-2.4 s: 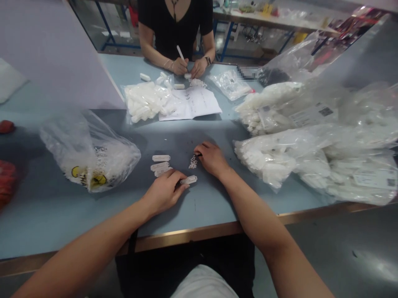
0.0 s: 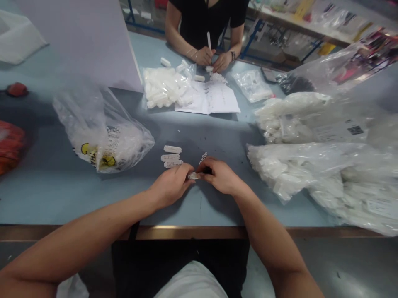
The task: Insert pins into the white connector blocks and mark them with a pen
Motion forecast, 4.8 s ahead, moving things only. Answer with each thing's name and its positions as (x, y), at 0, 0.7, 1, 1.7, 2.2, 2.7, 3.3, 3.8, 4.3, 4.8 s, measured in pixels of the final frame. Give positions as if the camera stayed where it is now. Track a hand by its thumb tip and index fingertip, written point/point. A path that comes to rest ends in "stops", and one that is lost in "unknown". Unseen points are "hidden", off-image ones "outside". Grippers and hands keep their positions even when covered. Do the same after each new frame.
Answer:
thin black pen-like tool: (206, 171) (206, 171) (212, 165) (212, 163) (216, 165) (221, 164) (209, 176) (209, 178) (208, 179) (206, 175)
left hand: (192, 180)/(192, 173) (192, 180)/(190, 175) (192, 181)/(191, 175) (192, 181)/(192, 175) (191, 182)/(191, 172) (191, 181)/(189, 175) (191, 182)/(188, 176) (192, 183)/(188, 178) (192, 184)/(189, 179) (193, 184)/(191, 184)
right hand: (198, 175)/(198, 174) (199, 174)/(199, 174) (203, 167)/(202, 168) (213, 163)/(209, 163) (218, 164)/(214, 162) (216, 162)/(209, 161) (201, 173)/(194, 175) (203, 175)/(194, 176) (202, 177)/(194, 178) (200, 180)/(197, 178)

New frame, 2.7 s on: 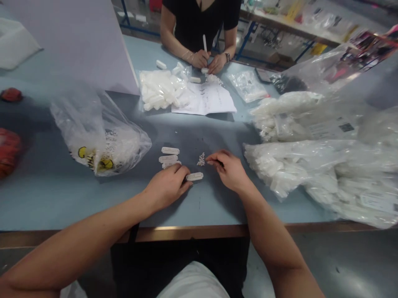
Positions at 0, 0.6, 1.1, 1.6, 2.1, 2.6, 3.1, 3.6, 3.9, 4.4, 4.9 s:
thin black pen-like tool: (218, 164) (207, 176) (207, 178) (206, 179) (204, 175) (222, 157) (219, 155) (206, 178) (204, 179) (202, 176) (220, 160)
left hand: (189, 182)/(187, 176) (190, 182)/(186, 177) (190, 183)/(186, 179) (190, 184)/(187, 180) (192, 185)/(189, 185) (190, 182)/(188, 179) (190, 181)/(188, 177) (190, 182)/(188, 175) (191, 183)/(189, 177) (192, 185)/(192, 184) (191, 184)/(191, 181)
right hand: (213, 162)/(206, 162) (199, 173)/(192, 175) (201, 175)/(192, 176) (200, 177)/(192, 178) (198, 181)/(195, 178) (214, 156)/(210, 156) (217, 156)/(215, 155) (197, 175)/(196, 178) (199, 178)/(196, 180) (198, 182)/(196, 181) (209, 160)/(208, 160)

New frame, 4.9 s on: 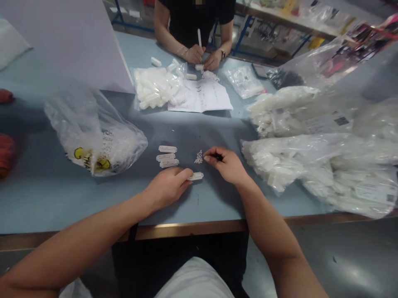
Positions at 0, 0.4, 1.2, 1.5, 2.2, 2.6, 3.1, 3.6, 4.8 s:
white connector block: (195, 176) (194, 174) (191, 169) stops
thin black pen-like tool: (217, 157) (213, 158) (211, 166) (209, 167) (200, 178) (198, 180) (197, 183) (205, 184) (208, 163)
left hand: (189, 181)/(189, 178) (188, 179)/(188, 175) (186, 175)/(185, 170) (186, 176)/(184, 170) (188, 178)/(186, 172) (188, 178)/(186, 172) (187, 176)/(184, 170) (187, 177)/(184, 171) (188, 178)/(186, 173)
right hand: (206, 157)/(205, 157) (214, 159)/(207, 157) (206, 166)/(200, 167) (206, 166)/(198, 167) (198, 172)/(191, 173) (201, 172)/(191, 174) (199, 174)/(187, 176) (197, 176)/(191, 173) (208, 163)/(205, 163)

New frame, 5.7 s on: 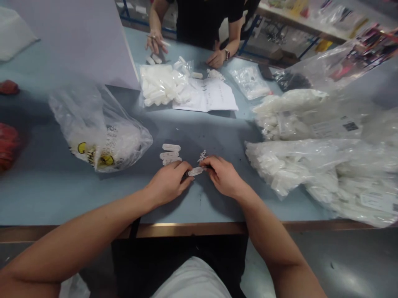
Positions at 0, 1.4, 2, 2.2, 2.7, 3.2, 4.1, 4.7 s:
thin black pen-like tool: (209, 168) (198, 177) (204, 180) (220, 161) (213, 161) (215, 163) (197, 177) (194, 183)
right hand: (210, 169)/(200, 168) (203, 172)/(190, 171) (204, 175)/(194, 170) (216, 159)/(209, 156) (211, 162)/(208, 161) (210, 164)/(206, 162) (201, 175)/(195, 177) (200, 180)/(190, 176)

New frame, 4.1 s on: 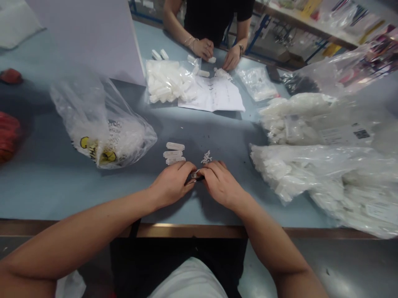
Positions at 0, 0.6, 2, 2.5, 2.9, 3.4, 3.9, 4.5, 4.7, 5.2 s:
thin black pen-like tool: (201, 178) (198, 184) (219, 162) (223, 164) (218, 168) (212, 171) (207, 175) (207, 174) (207, 176) (222, 168)
right hand: (205, 176)/(199, 177) (204, 180)/(193, 177) (216, 162)/(212, 161) (218, 165)/(215, 164) (213, 168)/(207, 168) (213, 169)/(205, 169) (211, 169)/(203, 170) (210, 170)/(204, 170) (210, 172)/(202, 170) (223, 164)/(212, 159)

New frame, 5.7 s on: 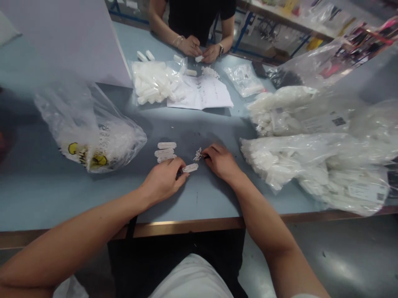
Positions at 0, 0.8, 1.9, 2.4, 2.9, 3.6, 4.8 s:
thin black pen-like tool: (207, 157) (210, 164) (207, 170) (207, 174) (206, 180) (208, 177) (205, 172)
right hand: (208, 157)/(202, 156) (207, 165)/(200, 164) (203, 166)/(196, 168) (208, 168)/(194, 163) (204, 174)/(190, 164) (204, 171)/(190, 161) (203, 172)/(198, 170)

